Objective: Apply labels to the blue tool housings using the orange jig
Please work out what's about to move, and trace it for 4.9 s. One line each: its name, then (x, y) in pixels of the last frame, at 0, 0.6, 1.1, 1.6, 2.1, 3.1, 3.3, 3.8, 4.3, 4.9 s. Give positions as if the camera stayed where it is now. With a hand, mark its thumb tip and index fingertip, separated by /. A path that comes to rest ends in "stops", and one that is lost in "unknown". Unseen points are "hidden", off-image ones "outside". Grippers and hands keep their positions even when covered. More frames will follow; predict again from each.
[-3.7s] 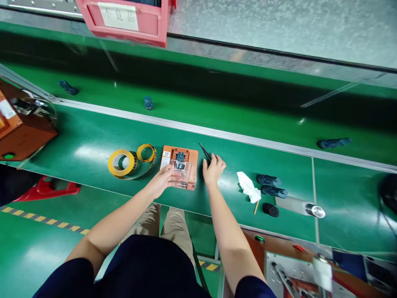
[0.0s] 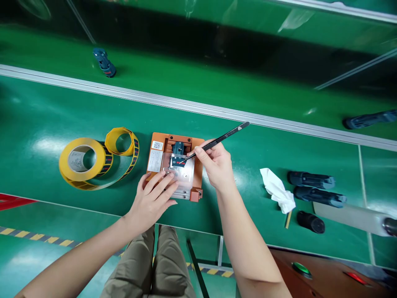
black tweezers: (215, 142) (217, 142) (228, 154) (219, 158) (215, 162) stops
clear hinged jig cover: (179, 176) (179, 176) (182, 175) (178, 172) (175, 214) (173, 211) stops
left hand: (172, 198)/(179, 183) (175, 194)/(182, 170) (181, 185)/(173, 152) (181, 184)/(171, 151) (168, 234)/(178, 230) (172, 162)/(174, 162) (172, 161)/(174, 162) (172, 162)/(173, 162) (172, 163)/(173, 162) (176, 166)/(174, 162)
right hand: (196, 148)/(198, 148) (199, 147)/(202, 146) (223, 162)/(222, 159) (216, 165)/(219, 159) (190, 171)/(180, 163) (187, 171)/(177, 165) (187, 171)/(177, 166) (187, 171)/(177, 165) (187, 171)/(177, 164) (187, 160)/(180, 153)

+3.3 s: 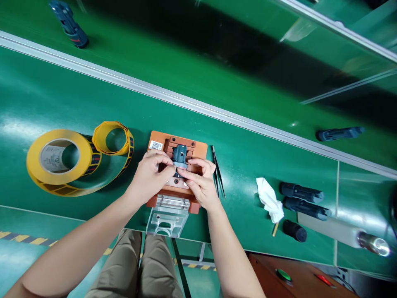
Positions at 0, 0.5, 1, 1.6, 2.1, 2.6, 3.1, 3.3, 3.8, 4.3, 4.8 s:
black tweezers: (218, 171) (218, 171) (218, 171) (218, 171) (218, 171) (218, 171) (218, 171) (218, 171) (215, 173) (215, 166) (255, 166)
clear hinged jig cover: (167, 220) (167, 220) (167, 220) (167, 220) (167, 220) (167, 220) (167, 220) (167, 220) (167, 219) (176, 179) (176, 183)
left hand: (172, 166)/(174, 167) (172, 168)/(174, 168) (172, 169)/(174, 168) (178, 174)/(175, 169) (174, 178)/(175, 157) (148, 181)/(149, 171) (94, 192)/(95, 187) (99, 189)/(102, 183) (146, 249)/(149, 234) (165, 187)/(167, 172) (132, 149)/(132, 141)
right hand: (188, 179)/(177, 171) (188, 179)/(177, 170) (189, 180)/(177, 170) (190, 167)/(182, 158) (183, 169)/(180, 170) (111, 128)/(110, 133) (113, 124)/(106, 126) (120, 126)/(90, 113) (214, 149)/(210, 144) (216, 176)/(224, 168) (259, 178)/(246, 170)

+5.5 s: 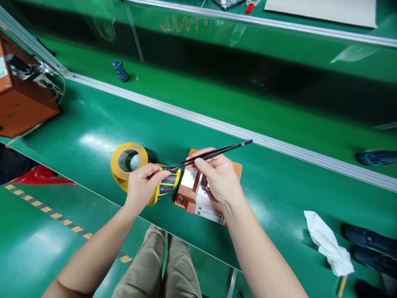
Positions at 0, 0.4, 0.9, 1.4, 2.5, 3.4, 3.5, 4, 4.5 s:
black tweezers: (211, 154) (227, 153) (277, 175) (273, 177) (271, 179) (296, 180) (326, 192) (262, 186) (276, 193)
clear hinged jig cover: (210, 201) (210, 201) (210, 201) (210, 201) (210, 201) (210, 201) (210, 201) (213, 192) (198, 243)
small dark logo label: (170, 170) (184, 165) (229, 184) (225, 185) stops
left hand: (168, 171)/(163, 174) (171, 161)/(172, 162) (194, 173)/(188, 155) (212, 220)/(221, 208) (210, 216)/(222, 208) (212, 215)/(223, 192) (220, 217)/(225, 184) (220, 207)/(220, 168) (198, 260)/(211, 261)
right hand: (195, 159)/(194, 156) (206, 157)/(208, 156) (252, 176)/(250, 176) (248, 178)/(246, 178) (247, 180)/(245, 179) (272, 177)/(268, 176) (289, 181)/(284, 180) (259, 194)/(263, 189) (238, 206)/(221, 192)

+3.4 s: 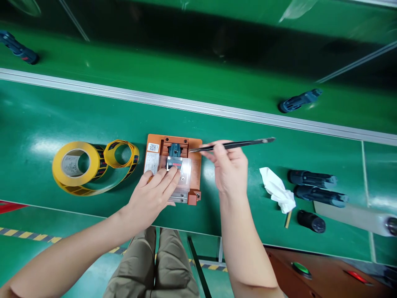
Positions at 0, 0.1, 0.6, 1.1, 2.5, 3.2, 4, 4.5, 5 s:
black tweezers: (233, 145) (257, 149) (220, 157) (226, 158) stops
clear hinged jig cover: (176, 177) (176, 177) (174, 174) (170, 226) (167, 222) stops
blue tool housing: (175, 155) (175, 155) (175, 155) (175, 155) hidden hidden hidden hidden outside
left hand: (174, 197)/(180, 173) (180, 197)/(178, 165) (179, 187)/(167, 150) (163, 244)/(173, 242) unknown
right hand: (213, 147)/(213, 146) (229, 147)/(228, 147) (218, 165)/(222, 159) (191, 183)/(176, 173) unknown

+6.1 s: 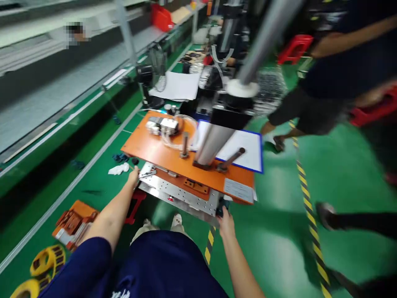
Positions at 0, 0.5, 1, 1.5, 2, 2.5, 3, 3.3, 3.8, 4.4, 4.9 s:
clear hinged jig cover: (82, 236) (82, 236) (82, 236) (82, 236) (82, 236) (82, 236) (82, 236) (82, 236) (92, 237) (79, 227) (86, 224)
blue tool housing: (154, 217) (86, 225) (22, 234) (7, 246) outside stops
blue tool housing: (78, 164) (78, 164) (78, 164) (78, 164) (65, 172) (47, 200) (71, 228) (67, 223) (74, 221) stops
left hand: (145, 164)/(145, 164) (137, 211)/(136, 202) (30, 226)/(29, 226) unknown

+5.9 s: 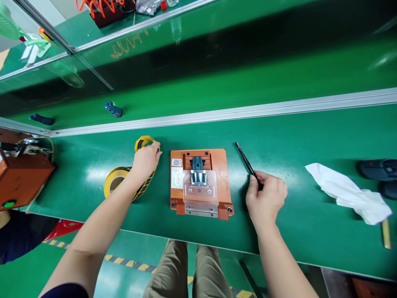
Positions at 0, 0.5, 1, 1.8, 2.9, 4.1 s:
black tweezers: (249, 166) (227, 151) (164, 147) (236, 155) (232, 157) (290, 154)
yellow label roll: (118, 184) (116, 190) (112, 192) (119, 191) (121, 194) (121, 194)
small dark logo label: hidden (153, 165) (147, 176) (199, 181) stops
left hand: (161, 151)/(162, 145) (150, 169)/(147, 166) (146, 177)/(145, 180) (168, 158)/(156, 147) (198, 217)/(202, 203) (205, 199)/(198, 170)
right hand: (251, 178)/(253, 176) (216, 166)/(216, 159) (150, 158)/(157, 152) (214, 167)/(218, 165) (211, 168)/(216, 166) (254, 161)/(258, 159)

